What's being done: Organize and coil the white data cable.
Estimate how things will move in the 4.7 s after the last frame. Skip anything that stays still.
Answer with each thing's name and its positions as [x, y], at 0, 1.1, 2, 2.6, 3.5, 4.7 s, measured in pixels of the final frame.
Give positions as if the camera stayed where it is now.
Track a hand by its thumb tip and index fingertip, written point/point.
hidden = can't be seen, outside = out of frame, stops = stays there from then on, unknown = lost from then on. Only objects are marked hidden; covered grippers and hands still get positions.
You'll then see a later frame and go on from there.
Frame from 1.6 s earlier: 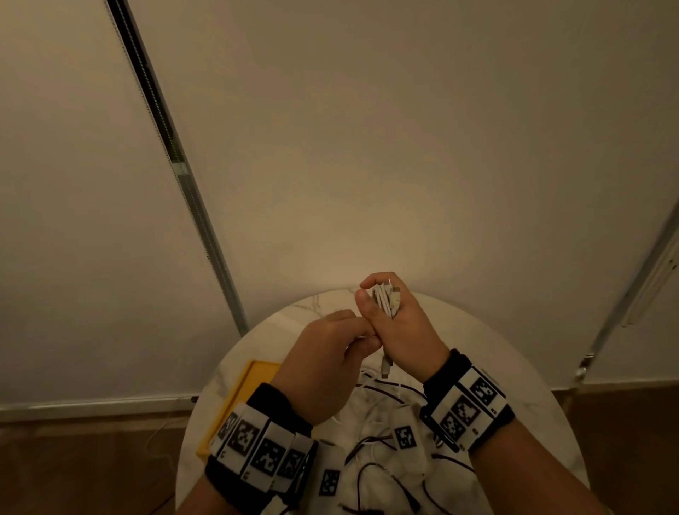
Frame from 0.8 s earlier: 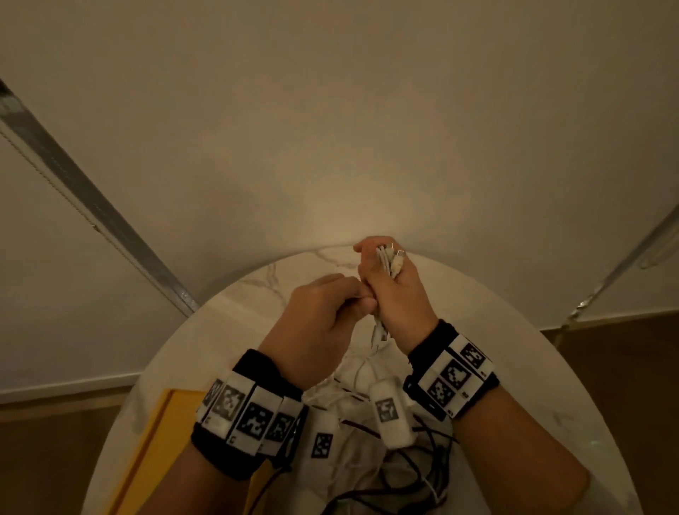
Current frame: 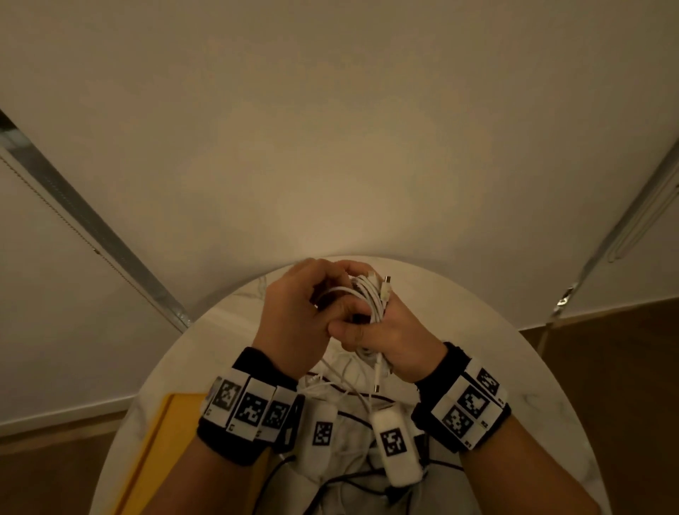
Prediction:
coiled white data cable: [367, 303] [395, 444] outside outside outside outside
left hand: [364, 302]/[355, 288] [290, 460]/[354, 466] outside outside outside outside
right hand: [332, 325]/[333, 275] [352, 391]/[357, 340] [314, 469]/[327, 444] outside outside outside/[392, 513]

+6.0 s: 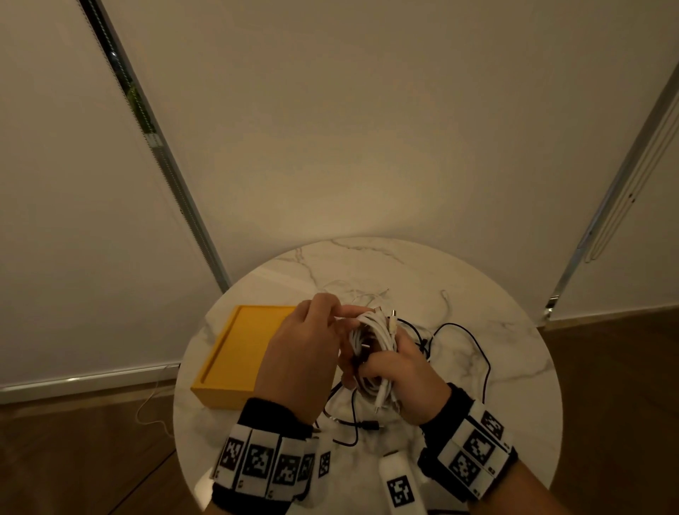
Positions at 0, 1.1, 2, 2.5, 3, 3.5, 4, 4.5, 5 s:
coiled white data cable: [376, 348] [413, 325] [407, 334] [407, 332] [399, 341] [378, 345] [360, 359] [365, 356] [372, 357]
left hand: [344, 315]/[341, 315] [366, 355]/[370, 379] [379, 369]/[376, 371] [399, 385]/[401, 384] [383, 367]/[386, 371] [388, 385]/[366, 359] [361, 365]/[348, 348] [339, 337]/[357, 323] [353, 339]/[364, 325]
right hand: [356, 368]/[332, 319] [394, 322]/[390, 284] [390, 346]/[376, 297] [379, 316]/[379, 298] [379, 333]/[373, 313] [358, 325]/[345, 319] [339, 397]/[327, 350] [339, 379]/[335, 335] [350, 376]/[339, 328]

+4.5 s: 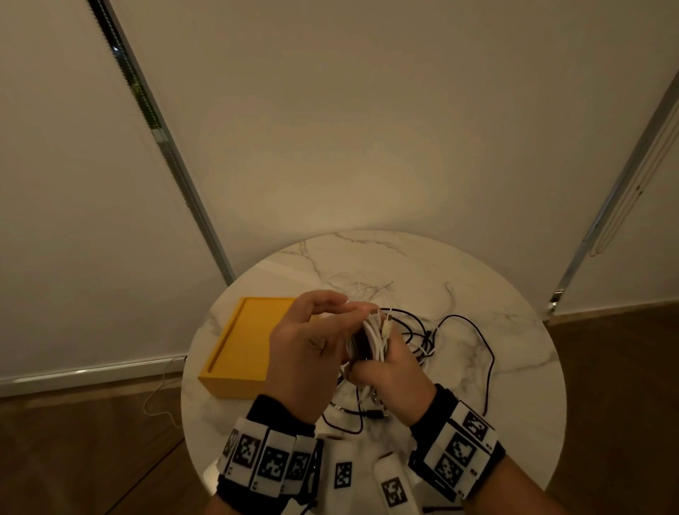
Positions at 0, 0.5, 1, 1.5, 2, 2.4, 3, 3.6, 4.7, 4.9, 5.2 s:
coiled white data cable: [370, 343] [378, 344] [417, 326] [420, 327] [415, 331] [417, 333] [414, 337] [392, 352] [428, 344] [444, 346] [436, 370]
left hand: [345, 324]/[363, 311] [359, 327]/[369, 312] [368, 353]/[384, 350] [389, 328]/[394, 327] [394, 340]/[395, 342] [395, 345]/[409, 337] [415, 372]/[404, 363] [384, 350]/[410, 277] [368, 331]/[368, 323] [379, 339]/[378, 345] [399, 363]/[398, 362]
right hand: [345, 366]/[341, 323] [355, 363]/[345, 316] [405, 298]/[414, 274] [399, 307]/[414, 278] [402, 325]/[400, 285] [395, 316]/[397, 285] [403, 330]/[379, 310] [376, 379]/[363, 367] [400, 339]/[406, 325] [419, 331]/[423, 330] [420, 373]/[420, 369]

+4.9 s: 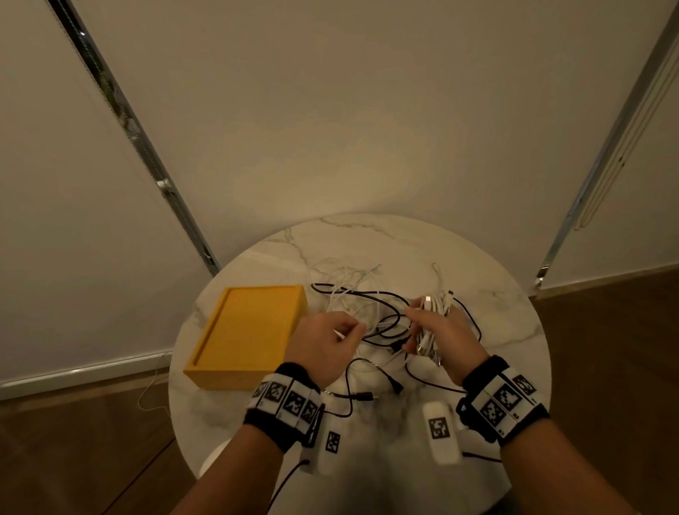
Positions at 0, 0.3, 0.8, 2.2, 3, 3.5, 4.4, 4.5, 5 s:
coiled white data cable: [430, 326] [423, 350] [426, 356] [437, 177] [467, 85] [466, 90] [377, 315] [376, 318] [400, 321]
black cable: [389, 332] [389, 332] [389, 332] [389, 332] [389, 332] [389, 332] [381, 287] [382, 289] [368, 308]
left hand: [364, 323]/[363, 329] [386, 345]/[386, 344] [396, 364]/[390, 360] [375, 366]/[365, 329] [375, 287]/[368, 271] [360, 289]/[360, 294] [341, 233]/[353, 242] [341, 230]/[353, 238] [292, 203]/[304, 208]
right hand: [405, 312]/[408, 311] [407, 354]/[407, 350] [413, 367]/[413, 364] [421, 183]/[392, 161] [433, 92]/[413, 49] [429, 94]/[413, 47] [369, 343]/[363, 317] [369, 344]/[365, 322] [393, 343]/[394, 329]

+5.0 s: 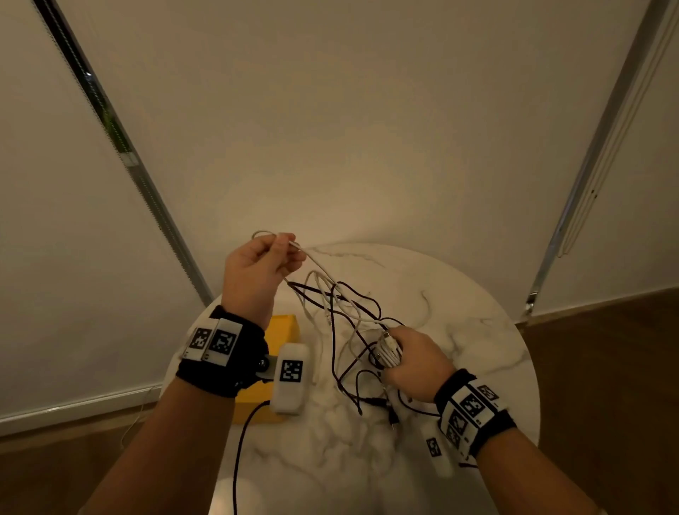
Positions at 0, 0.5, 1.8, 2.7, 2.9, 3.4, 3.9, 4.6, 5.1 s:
coiled white data cable: [387, 349] [380, 329] [416, 262] [424, 259] [423, 257] [426, 252] [464, 214] [464, 189] [403, 171]
black cable: [352, 338] [357, 360] [386, 353] [385, 344] [386, 345] [386, 343] [383, 348] [387, 359] [396, 361]
left hand: [283, 238]/[295, 243] [345, 265]/[351, 272] [353, 297]/[363, 306] [339, 306]/[339, 310] [341, 294]/[341, 304] [323, 303]/[322, 315] [320, 307]/[320, 321] [311, 334]/[307, 350] [371, 289]/[357, 272]
right hand: [382, 372]/[383, 357] [371, 349]/[352, 315] [403, 271]/[382, 246] [407, 268]/[391, 248] [408, 266]/[391, 245] [411, 261]/[396, 241] [444, 217]/[432, 197] [439, 193]/[427, 164] [379, 184]/[365, 153]

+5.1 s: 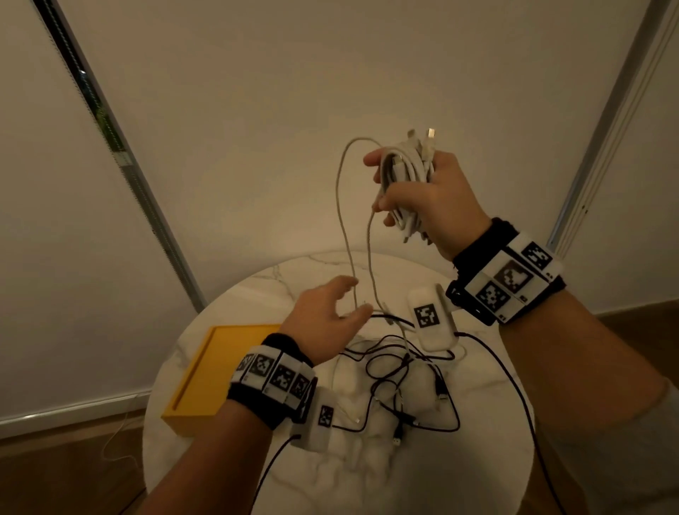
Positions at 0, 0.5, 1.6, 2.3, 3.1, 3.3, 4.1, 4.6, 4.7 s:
coiled white data cable: [407, 186] [426, 177] [404, 369] [399, 380] [377, 395] [377, 393] [381, 386] [400, 376] [401, 376]
left hand: [370, 301]/[356, 284] [365, 296]/[365, 297] [385, 364]/[393, 333] [398, 383]/[403, 350] [351, 359]/[354, 359] [358, 357]/[343, 360] [367, 348]/[370, 347] [334, 334]/[347, 360] [346, 329]/[347, 351]
right hand: [383, 199]/[369, 166] [406, 180]/[382, 140] [380, 338]/[367, 344] [366, 363]/[355, 360] [359, 424]/[346, 394] [357, 428]/[361, 402] [363, 410]/[352, 396] [389, 385]/[371, 355] [389, 383]/[366, 351]

